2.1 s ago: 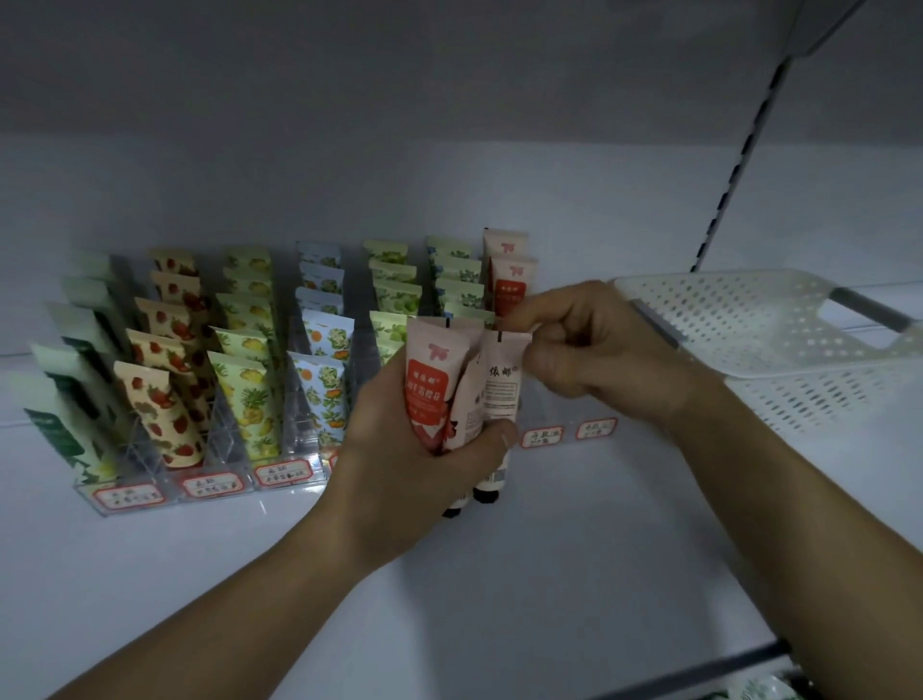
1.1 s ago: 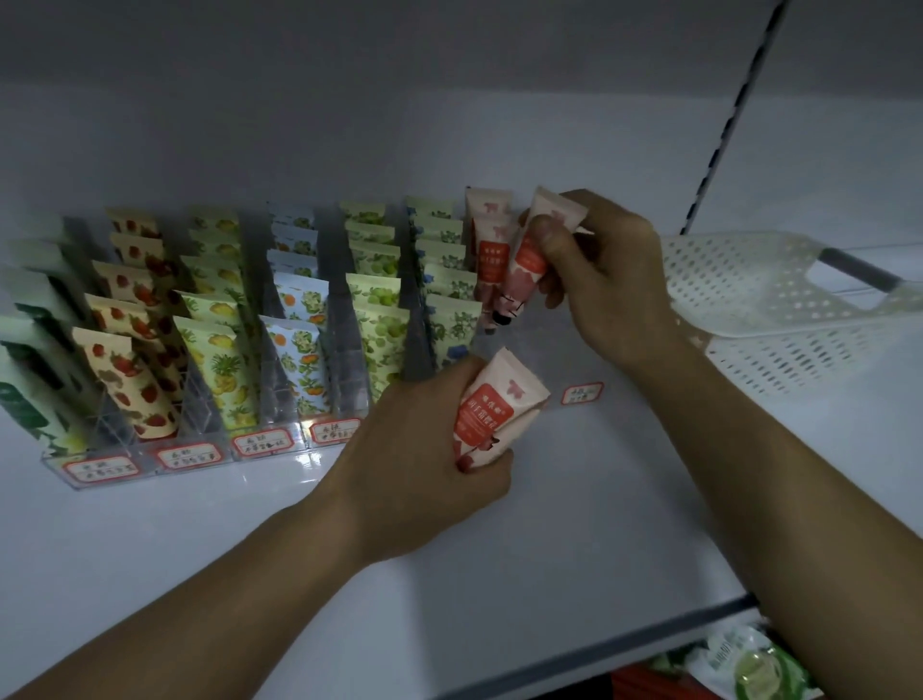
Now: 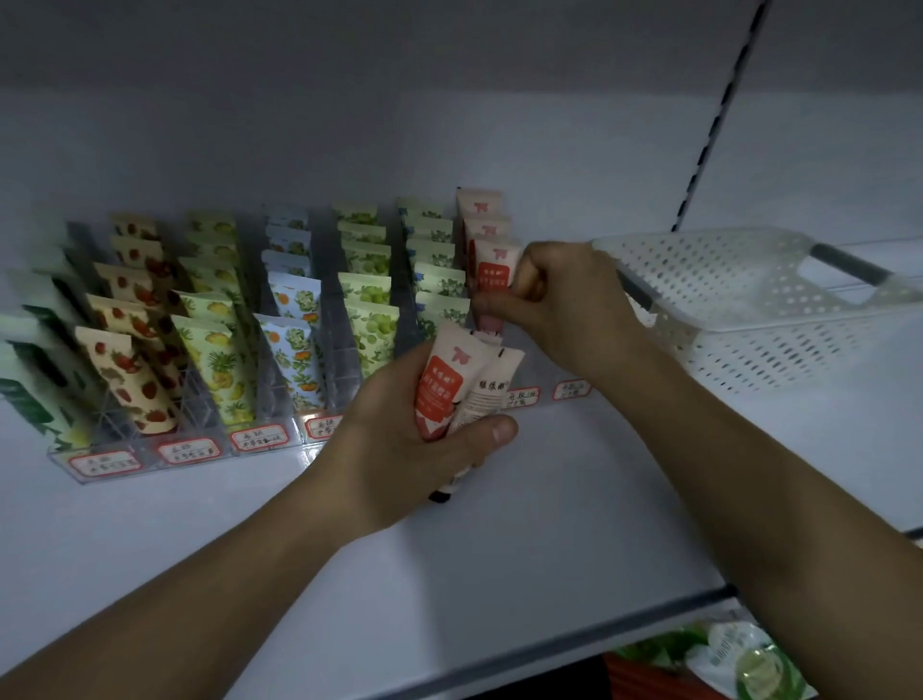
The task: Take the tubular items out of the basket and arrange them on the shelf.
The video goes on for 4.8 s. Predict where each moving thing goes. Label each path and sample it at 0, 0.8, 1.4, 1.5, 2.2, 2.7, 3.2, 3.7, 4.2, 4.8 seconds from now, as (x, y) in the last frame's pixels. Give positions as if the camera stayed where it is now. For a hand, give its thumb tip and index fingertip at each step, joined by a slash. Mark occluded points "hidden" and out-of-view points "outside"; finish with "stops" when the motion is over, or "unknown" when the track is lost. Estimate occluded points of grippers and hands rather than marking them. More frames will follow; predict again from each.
pink hand cream tube: (495, 280) (494, 263) (493, 249) stops
pink hand cream tube: (485, 397) (492, 332) (514, 285) (514, 286) (506, 294) (498, 273) stops
pink hand cream tube: hidden (452, 354) (468, 365) (471, 367) (487, 378) (505, 342) (530, 277) (513, 317) (507, 331) (512, 325)
pink hand cream tube: (443, 382) (415, 354) (481, 412) (482, 412) (445, 384) (438, 365) (450, 375) (445, 378) (444, 379) (490, 345)
left hand: (512, 422)/(494, 377) (494, 386)/(473, 337) (497, 424)/(479, 439) (498, 424)/(477, 438) (473, 423)/(511, 404) (500, 390)/(508, 371) (483, 392)/(479, 388) (460, 388)/(445, 423) (481, 401)/(464, 410) (490, 394)/(508, 359)
right hand: (472, 295)/(515, 297) (491, 269)/(489, 262) (501, 250)/(501, 242) (494, 260)/(501, 243) (483, 296)/(541, 299) (515, 254)/(500, 297) (532, 228)/(519, 235) (491, 290)/(508, 258) (478, 320)/(506, 298) (534, 258)/(494, 268)

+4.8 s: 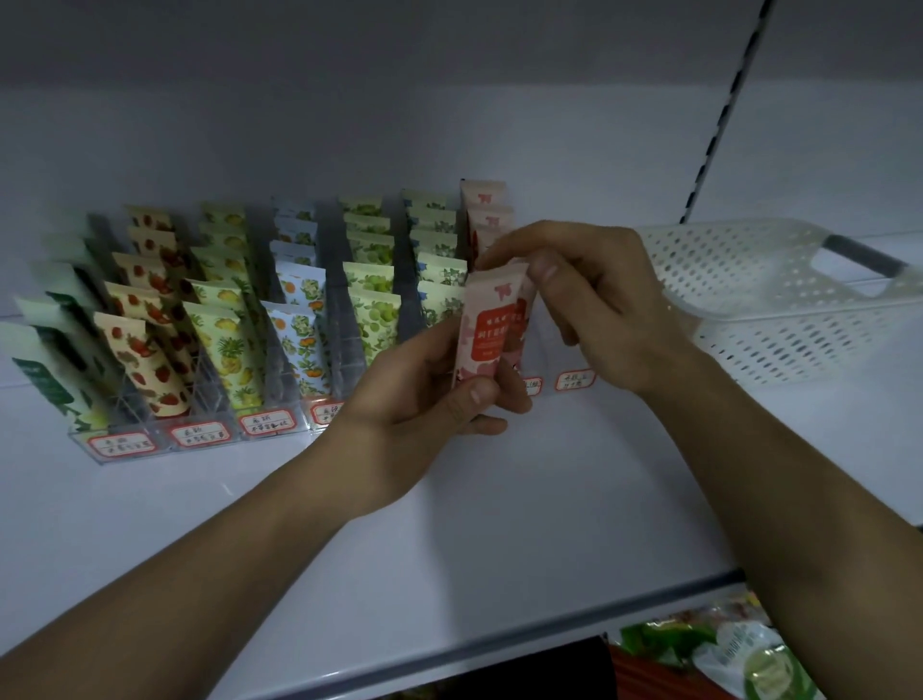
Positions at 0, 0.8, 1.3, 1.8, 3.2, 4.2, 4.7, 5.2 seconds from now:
pink hand cream tube: (487, 332) (598, 166) (545, 205) (547, 216) stops
pink hand cream tube: hidden hidden hidden hidden hidden hidden (664, 248) (639, 352)
pink hand cream tube: hidden hidden hidden hidden (635, 192) (601, 280) (605, 248) (590, 348)
left hand: (488, 381)/(507, 347) (517, 396)/(537, 344) (516, 415)/(545, 353) (514, 428)/(550, 367) (654, 199)/(653, 250) (667, 337)/(663, 311) (715, 286)/(696, 272) (652, 405)/(645, 370)
right hand: (533, 246)/(494, 258) (624, 118)/(628, 128) (531, 184)/(543, 177) (572, 172)/(589, 171) (680, 325)/(680, 313) (682, 278)/(658, 254) (677, 183)/(641, 188) (761, 353)/(739, 355)

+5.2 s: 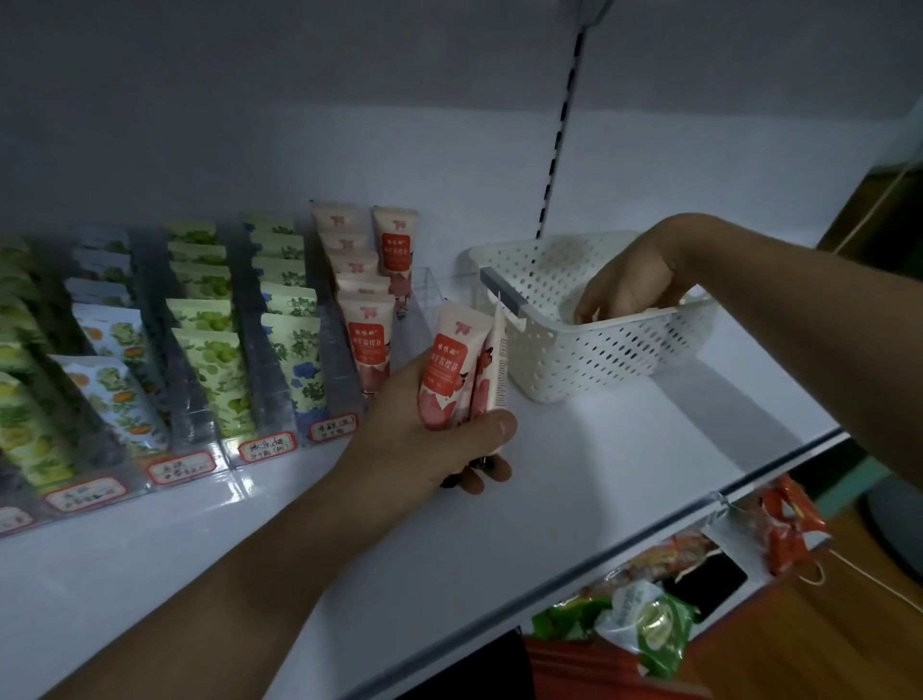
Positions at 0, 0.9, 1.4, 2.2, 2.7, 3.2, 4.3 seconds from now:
pink hand cream tube: hidden (475, 208) (436, 249) (400, 269) (396, 239) stops
pink hand cream tube: (493, 368) (463, 350) (444, 387) (458, 390) (366, 396) (390, 339) (406, 291)
pink hand cream tube: (448, 368) (421, 350) (397, 418) (405, 418) (341, 380) (330, 368) (410, 413)
left hand: (509, 417)/(500, 385) (489, 402)/(497, 356) (417, 452)/(423, 405) (421, 451)/(413, 414) (402, 414)/(379, 372) (394, 394)/(372, 363) (428, 432)/(426, 409)
right hand: (609, 352)/(594, 354) (457, 161)/(474, 161) (438, 237)/(448, 197) (391, 241)/(386, 209) (358, 286)/(356, 307) (392, 301)/(379, 292) (389, 287)/(423, 271)

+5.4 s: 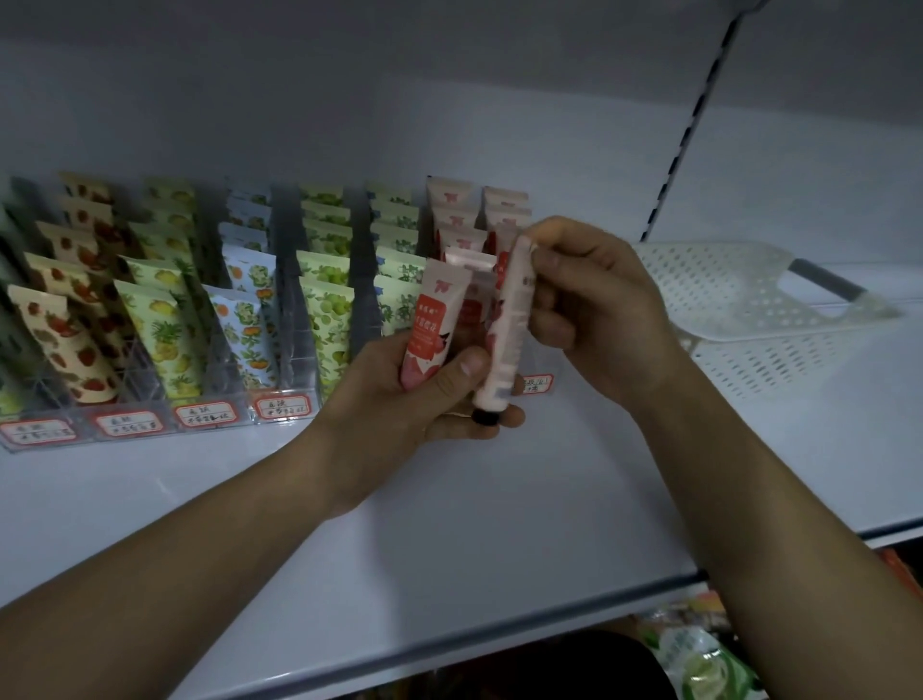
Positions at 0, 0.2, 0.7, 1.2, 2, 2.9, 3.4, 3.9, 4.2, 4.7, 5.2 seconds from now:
pink hand cream tube: (508, 325) (538, 330) (497, 299) (543, 266) (521, 261) stops
pink hand cream tube: (430, 326) (419, 320) (436, 329) (474, 373) (468, 356) (537, 303) (527, 322) (532, 321) (529, 321) stops
left hand: (477, 358)/(501, 343) (467, 357)/(489, 344) (495, 386)/(481, 356) (491, 397)/(486, 403) (496, 394)/(475, 398) (474, 402)/(495, 365) (477, 410)/(500, 365) (488, 419)/(523, 345) (491, 419)/(513, 328) (501, 419)/(512, 340) (493, 405)/(506, 359)
right hand: (528, 257)/(511, 267) (548, 247)/(537, 260) (501, 268)/(491, 246) (549, 232)/(553, 235) (548, 241)/(550, 253) (533, 266)/(535, 265) (513, 318)/(527, 304) (540, 268)/(542, 272) (540, 291)/(543, 294) (534, 297)/(520, 292) (514, 250)/(514, 247)

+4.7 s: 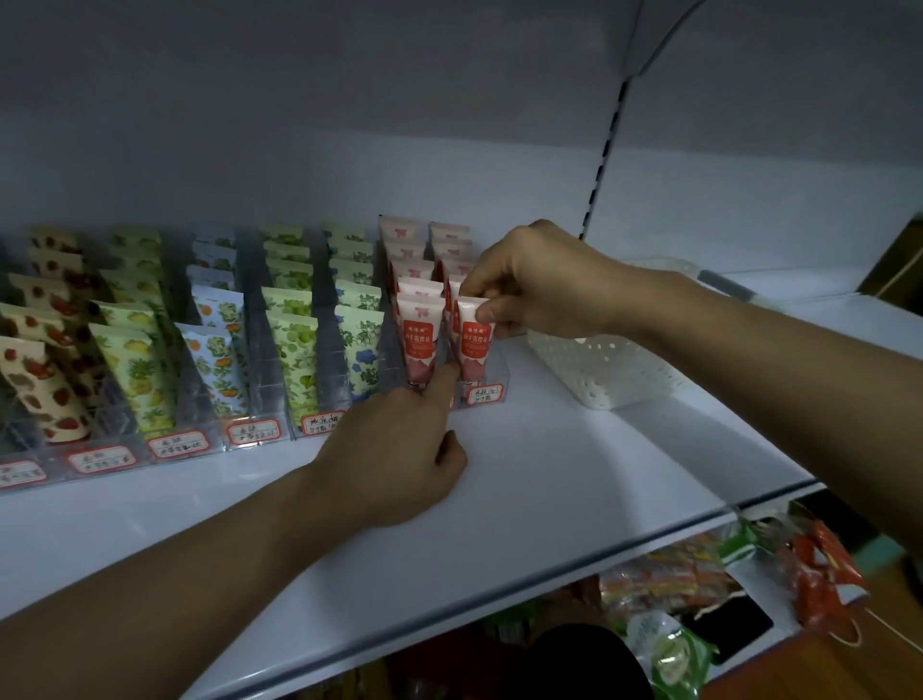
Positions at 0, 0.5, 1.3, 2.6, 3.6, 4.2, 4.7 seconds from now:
left hand: (458, 426)/(463, 355) (450, 414)/(459, 373) (450, 414)/(459, 374) (447, 415)/(458, 375) (450, 411)/(459, 366) (446, 414)/(460, 361) (444, 415)/(459, 356)
right hand: (479, 316)/(467, 312) (459, 276)/(459, 273) (450, 253)/(458, 259) (450, 240)/(455, 247) (420, 299)/(433, 300) (420, 314)/(445, 311) (413, 278)/(423, 278)

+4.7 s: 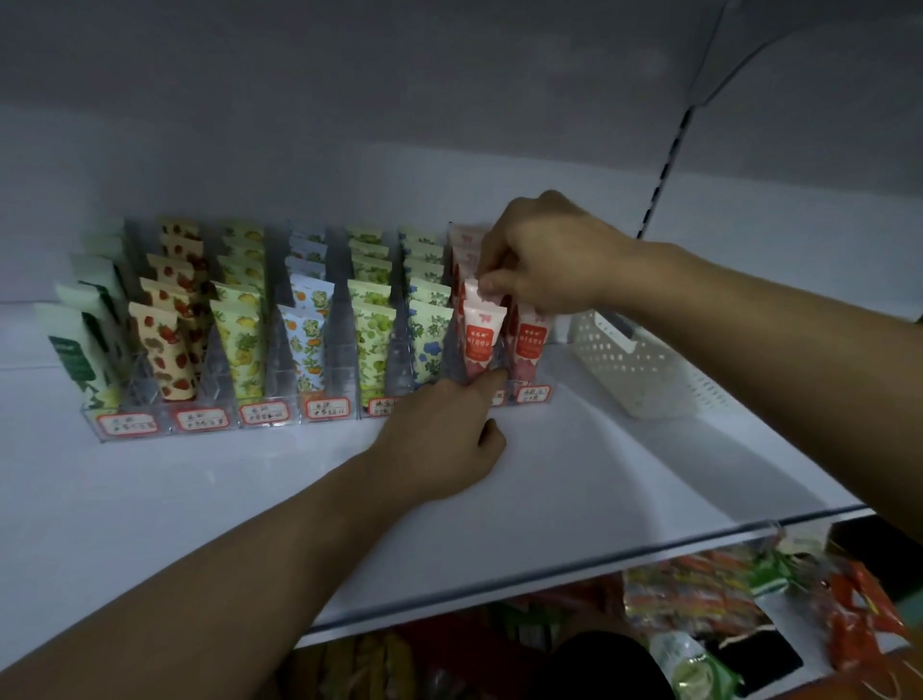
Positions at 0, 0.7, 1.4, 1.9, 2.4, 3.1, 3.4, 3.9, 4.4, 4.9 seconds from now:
left hand: (498, 409)/(515, 356) (499, 407)/(515, 354) (499, 408)/(518, 352) (499, 408)/(518, 357) (499, 408)/(517, 355) (499, 408)/(516, 356) (501, 410)/(519, 359) (439, 412)/(459, 392) (403, 436)/(428, 403) (406, 439)/(428, 392)
right hand: (480, 280)/(488, 281) (473, 288)/(477, 287) (478, 272)/(476, 261) (466, 247)/(462, 239) (464, 251)/(462, 243) (462, 235)/(463, 230) (493, 179)/(503, 209) (424, 311)/(434, 316) (412, 306)/(436, 302) (407, 267)/(429, 272)

